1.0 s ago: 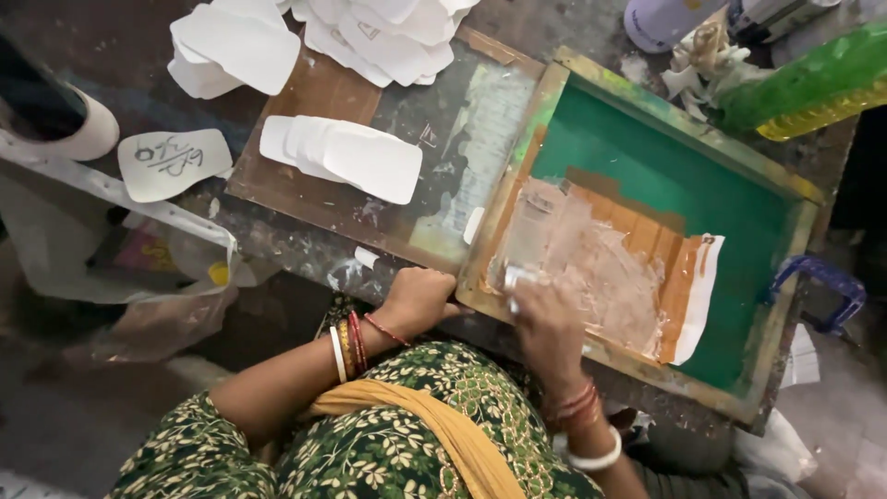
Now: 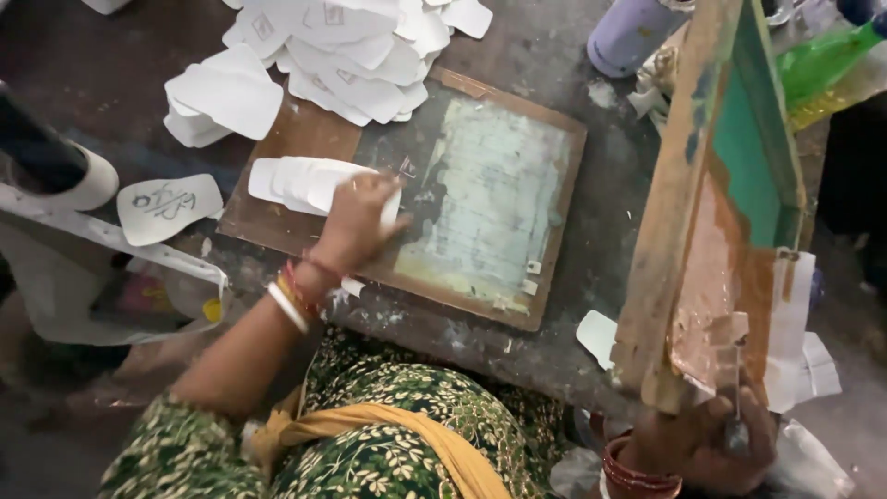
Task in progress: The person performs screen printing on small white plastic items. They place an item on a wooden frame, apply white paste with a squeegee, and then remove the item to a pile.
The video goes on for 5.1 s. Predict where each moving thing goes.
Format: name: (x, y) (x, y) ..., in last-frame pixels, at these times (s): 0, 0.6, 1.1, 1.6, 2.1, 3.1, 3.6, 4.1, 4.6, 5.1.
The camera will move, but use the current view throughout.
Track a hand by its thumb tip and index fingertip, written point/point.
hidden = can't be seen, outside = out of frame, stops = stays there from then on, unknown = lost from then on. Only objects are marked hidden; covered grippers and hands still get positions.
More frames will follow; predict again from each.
wooden screen printing frame with green mesh: (721, 208) (734, 215) (733, 214) (626, 234) (617, 237) (719, 190) (733, 196) (736, 226) (726, 217) (620, 240)
small squeegee: (729, 353) (745, 351) (744, 343) (537, 284) (499, 288) (716, 339) (732, 340) (738, 351) (718, 342) (526, 242)
white plastic piece: (355, 191) (479, 228) (490, 242) (456, 239) (456, 239) hidden hidden hidden hidden hidden
white plastic piece: hidden (355, 187) (355, 187) (355, 187) (355, 187) (345, 190) (368, 189) (492, 231) (489, 252) (457, 237)
left hand: (408, 219)/(402, 181) (492, 272)/(510, 254) (504, 289)/(520, 283) (471, 317)/(436, 302) (459, 332)/(424, 306) (428, 176)/(410, 155) (406, 222)/(406, 217) (510, 273)/(526, 260) (500, 301)/(518, 295) (462, 324)/(433, 307)
right hand: (727, 398)/(745, 395) (751, 402)/(771, 400) (752, 393)/(770, 386) (542, 288)/(547, 277) (500, 314)/(493, 291) (723, 392)/(740, 389) (729, 394)/(742, 392) (753, 406)/(769, 400) (745, 394)/(753, 393) (520, 242)/(519, 233)

